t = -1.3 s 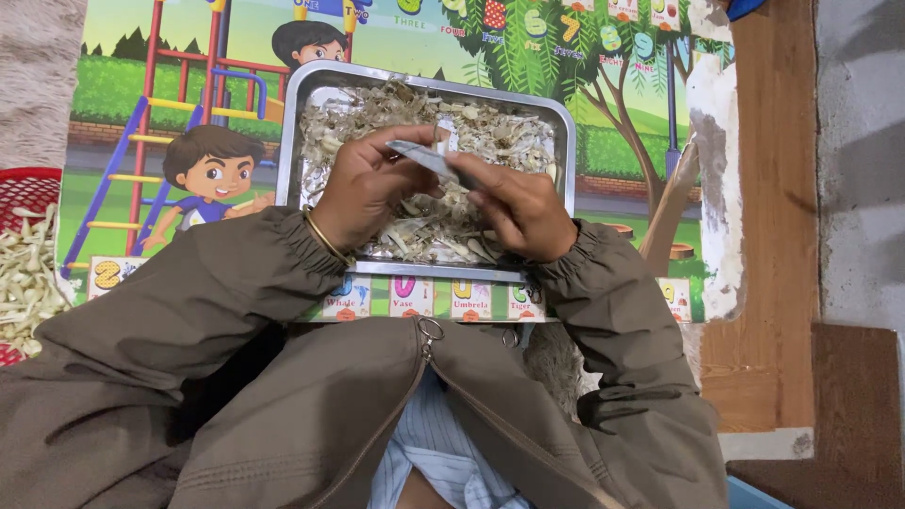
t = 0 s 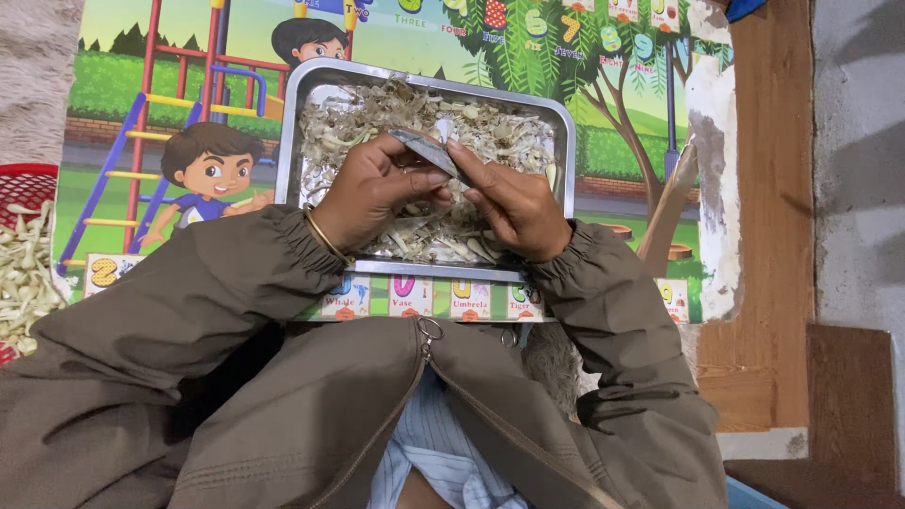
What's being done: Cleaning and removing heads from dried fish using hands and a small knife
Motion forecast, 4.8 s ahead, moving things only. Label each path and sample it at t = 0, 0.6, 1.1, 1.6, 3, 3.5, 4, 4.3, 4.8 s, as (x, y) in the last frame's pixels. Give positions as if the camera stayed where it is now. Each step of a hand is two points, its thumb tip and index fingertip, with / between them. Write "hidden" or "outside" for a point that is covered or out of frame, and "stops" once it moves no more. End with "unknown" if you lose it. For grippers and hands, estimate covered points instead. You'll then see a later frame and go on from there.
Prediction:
small knife: (437, 157) (433, 155) (461, 156) (465, 135) (449, 163) (447, 166) (459, 138) (442, 162) (441, 154)
small dried fish: (441, 187) (442, 181) (443, 169) (447, 162) (441, 174) (442, 158) (436, 158) (437, 174) (442, 179)
right hand: (469, 190)/(450, 146) (475, 185)/(449, 148) (487, 186)/(471, 140) (487, 173)/(471, 128) (474, 191)/(462, 130) (479, 195)/(464, 149) (487, 179)/(471, 135) (472, 191)/(458, 143) (475, 189)/(456, 149)

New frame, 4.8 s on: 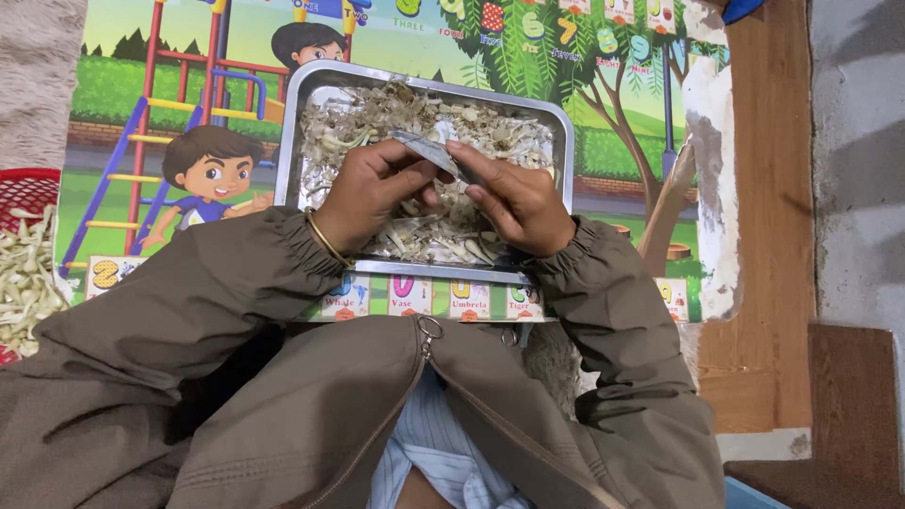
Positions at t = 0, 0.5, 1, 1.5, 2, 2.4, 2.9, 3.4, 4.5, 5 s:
small dried fish: (440, 180) (445, 179) (446, 181) (445, 183) (442, 185) (443, 179) (440, 185) (439, 170) (442, 151) (442, 181)

